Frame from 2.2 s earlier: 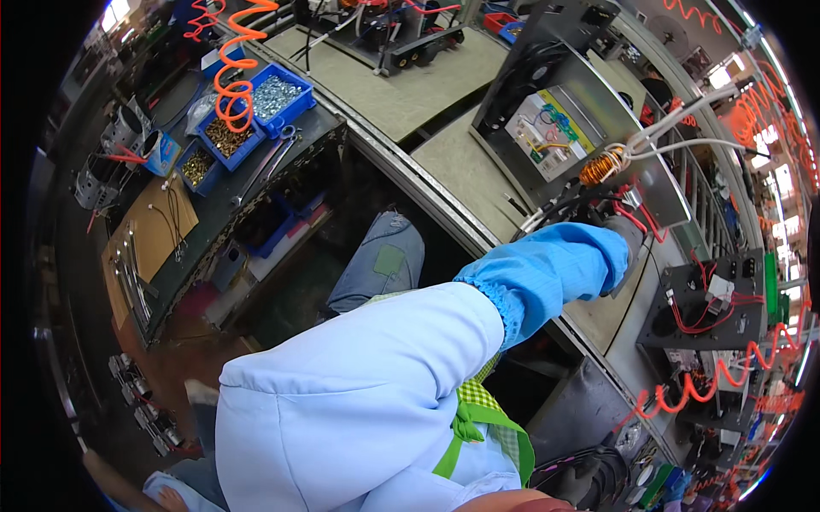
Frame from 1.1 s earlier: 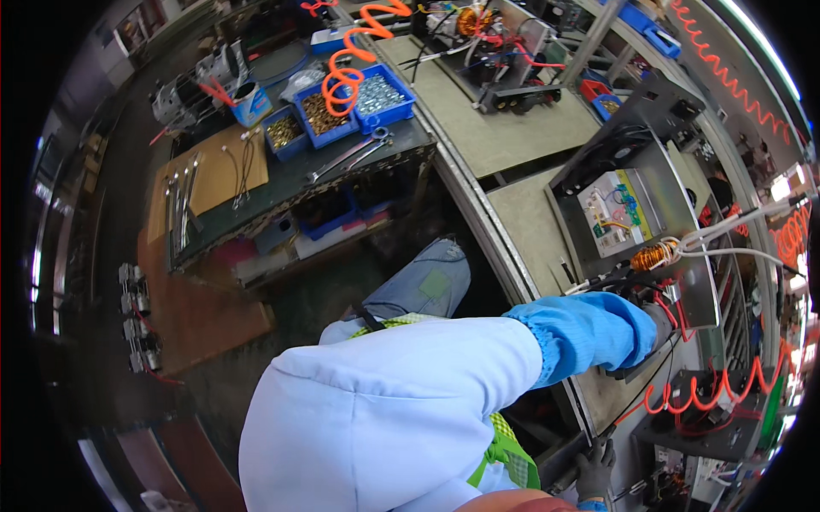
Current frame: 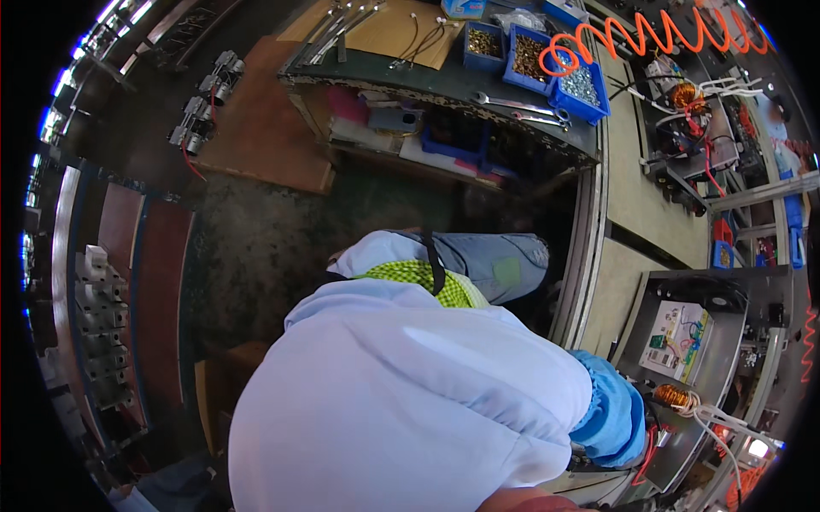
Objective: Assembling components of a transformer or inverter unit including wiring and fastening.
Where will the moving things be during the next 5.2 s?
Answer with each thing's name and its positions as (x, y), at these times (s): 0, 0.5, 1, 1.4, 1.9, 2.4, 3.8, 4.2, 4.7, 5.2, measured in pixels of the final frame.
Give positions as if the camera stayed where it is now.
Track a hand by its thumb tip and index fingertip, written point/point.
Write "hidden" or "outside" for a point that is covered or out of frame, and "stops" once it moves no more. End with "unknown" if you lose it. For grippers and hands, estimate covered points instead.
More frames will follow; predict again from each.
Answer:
pneumatic screwdriver with orange coiled hose: hidden hidden outside outside outside outside outside (592, 511) (591, 510) (586, 507)
left hand: (631, 228)/(627, 222) (664, 201)/(659, 194) (666, 217)/(660, 210) (623, 459)/(623, 442) (622, 456)/(619, 435) (625, 457)/(624, 437) (624, 448)/(627, 451) (623, 447)/(625, 449) (626, 448)/(627, 452) (615, 455)/(640, 459)
right hand: outside/(613, 499) outside/(586, 508) (578, 496)/(605, 479) outside outside outside outside outside outside outside

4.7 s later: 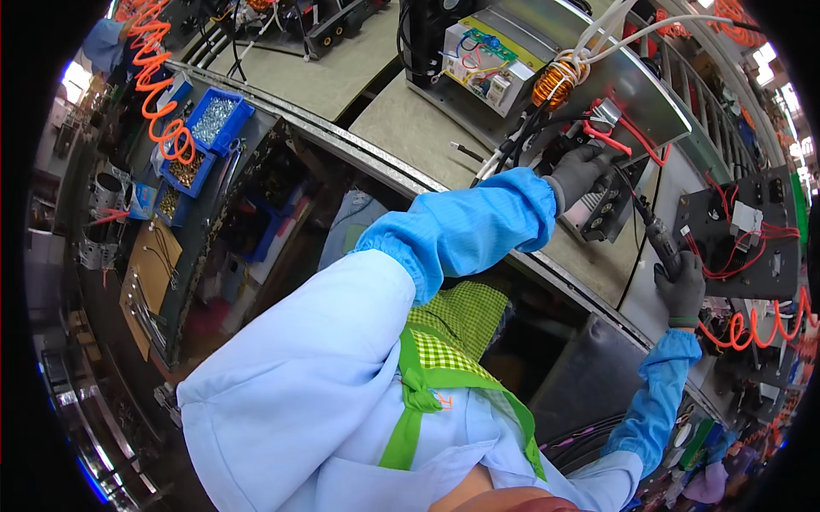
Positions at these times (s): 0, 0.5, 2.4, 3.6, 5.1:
pneumatic screwdriver with orange coiled hose: (662, 243) (659, 244) (613, 359) (589, 409) (589, 409)
left hand: (610, 159)/(619, 157) (616, 172)/(636, 142) (620, 111)/(618, 91) (632, 149)/(640, 137) (638, 242)/(692, 219)
right hand: (663, 269)/(680, 255) (653, 283)/(665, 265) (599, 331)/(615, 327) (439, 414)/(443, 417) (563, 492)/(551, 503)

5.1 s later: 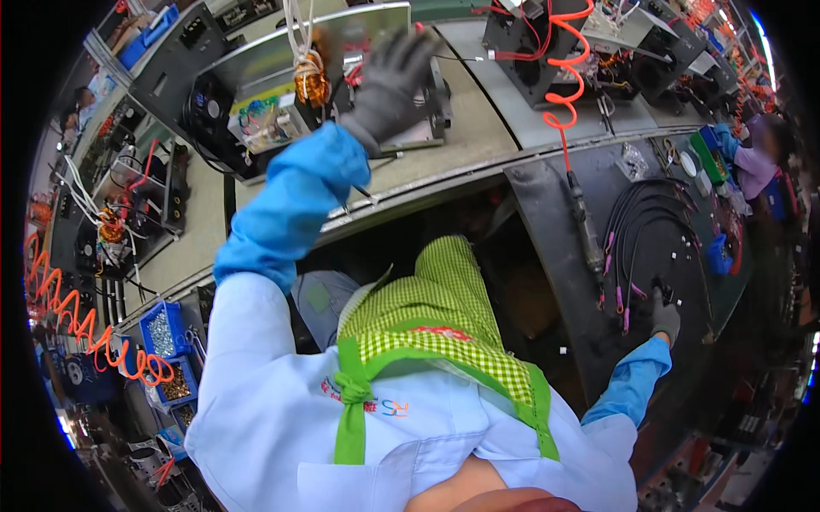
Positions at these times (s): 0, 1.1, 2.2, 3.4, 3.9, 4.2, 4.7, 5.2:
thick black cable with pink-sleeved lugs: hidden hidden hidden (529, 110) (441, 170) (489, 198) (500, 258) (471, 131)
small black sensor block with thin lead: (665, 294) (687, 295) (643, 242) (388, 156) (351, 171) (386, 202) hidden hidden
left hand: (439, 94)/(439, 40) (546, 252)/(563, 230) (579, 261)/(590, 238) (405, 175)/(386, 134) (372, 184)/(358, 146) (398, 228)/(397, 175) (419, 263)/(425, 187) (375, 222)/(344, 162)
right hand: (658, 291)/(664, 308) (697, 286)/(693, 284) (656, 229)/(651, 227) (638, 123)/(592, 115) (521, 148)/(487, 157) (458, 164)/(447, 173) (418, 231)/(433, 206) (475, 142)/(471, 118)

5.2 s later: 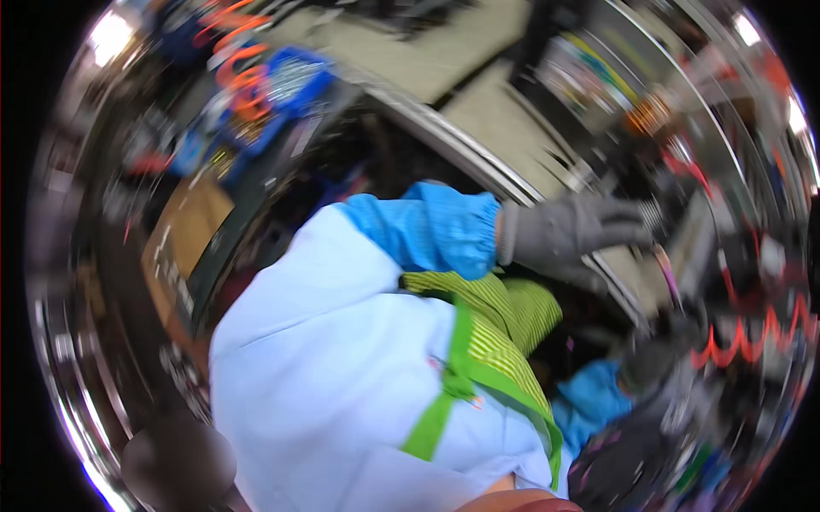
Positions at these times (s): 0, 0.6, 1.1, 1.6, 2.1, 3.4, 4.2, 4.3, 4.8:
thick black cable with pink-sleeved lugs: (679, 311) (718, 280) (712, 271) (722, 281) (714, 272) (701, 280) (701, 281) (703, 277) (697, 285)
left hand: (599, 282)/(650, 240) (208, 130)/(204, 129) (251, 142)/(234, 134) (221, 92)/(215, 91) (238, 103)/(237, 100) (242, 108)/(236, 106) (246, 94)/(239, 91) (237, 96)/(231, 98) (251, 91)/(246, 97)
right hand: (673, 321)/(688, 305) (735, 313)/(725, 277) (737, 310)/(727, 278) (742, 296)/(730, 271) (723, 263)/(713, 246) (701, 276)/(697, 259) (696, 271)/(687, 262) stops

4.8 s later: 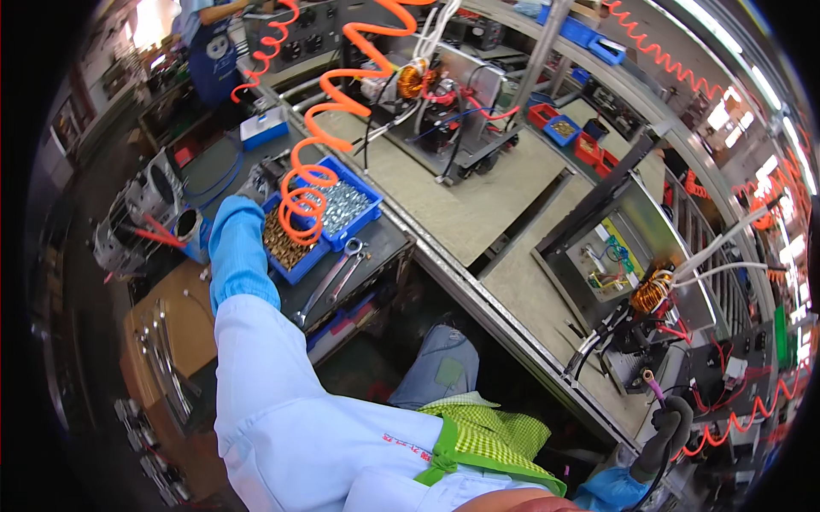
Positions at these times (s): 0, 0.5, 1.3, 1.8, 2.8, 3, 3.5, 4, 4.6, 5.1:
thick black cable with pink-sleeved lugs: (678, 420) (675, 435) (681, 449) (668, 402) (677, 378) (678, 372) (674, 363) (672, 361) (671, 364) (665, 370)
left hand: (258, 190)/(250, 193) (237, 179)/(229, 181) (602, 402)/(607, 397) (625, 392)/(641, 384) (646, 350)/(644, 345) (646, 346)/(644, 345) (640, 346)/(643, 340) (647, 348)/(648, 340) (640, 345)/(635, 339) (635, 351)/(635, 346)
right hand: (680, 412)/(672, 403) (680, 416)/(674, 405) (686, 428)/(685, 421) (673, 369)/(669, 367) (663, 342)/(664, 333) (661, 335)/(660, 331) (656, 328)/(659, 329) (658, 334)/(659, 336) stops

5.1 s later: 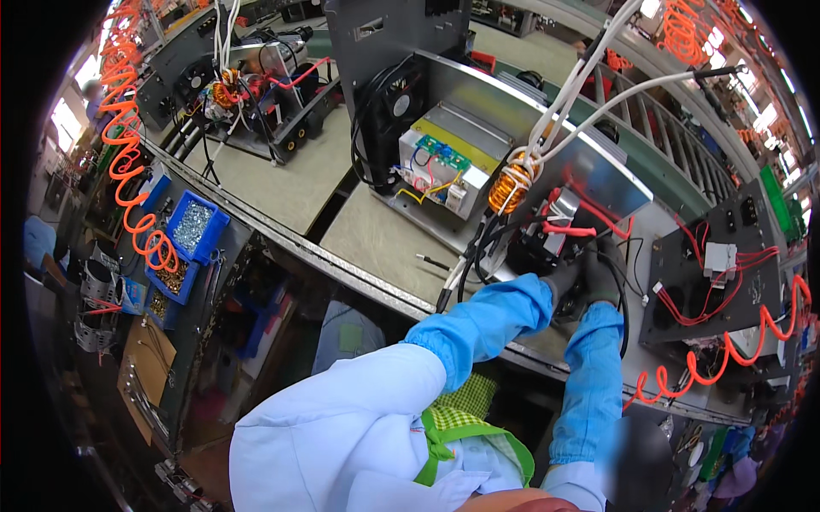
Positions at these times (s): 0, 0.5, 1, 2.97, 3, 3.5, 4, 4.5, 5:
thick black cable with pink-sleeved lugs: (618, 282) (616, 274) (617, 278) (626, 267) (624, 262) (629, 258) (621, 275) (618, 277) (619, 284)
large steel combination wrench: (209, 282) (209, 282) (209, 282) (209, 282) (209, 282) (209, 282) (210, 283) (285, 274) (545, 295)
left hand: (580, 262)/(582, 256) (580, 261)/(581, 253) (581, 262)/(585, 257) (584, 272)/(583, 256) (582, 272)/(580, 256) (265, 277)/(262, 271) (206, 307)/(202, 301) (274, 317)/(282, 296) (546, 319)/(548, 317)
right hand: (588, 242)/(597, 240) (588, 237)/(596, 239) (589, 239)/(596, 242) (599, 239)/(600, 231) (600, 238)/(600, 230) (602, 234)/(605, 227) (596, 240)/(599, 240) (594, 234)/(602, 224) (595, 237)/(600, 234)

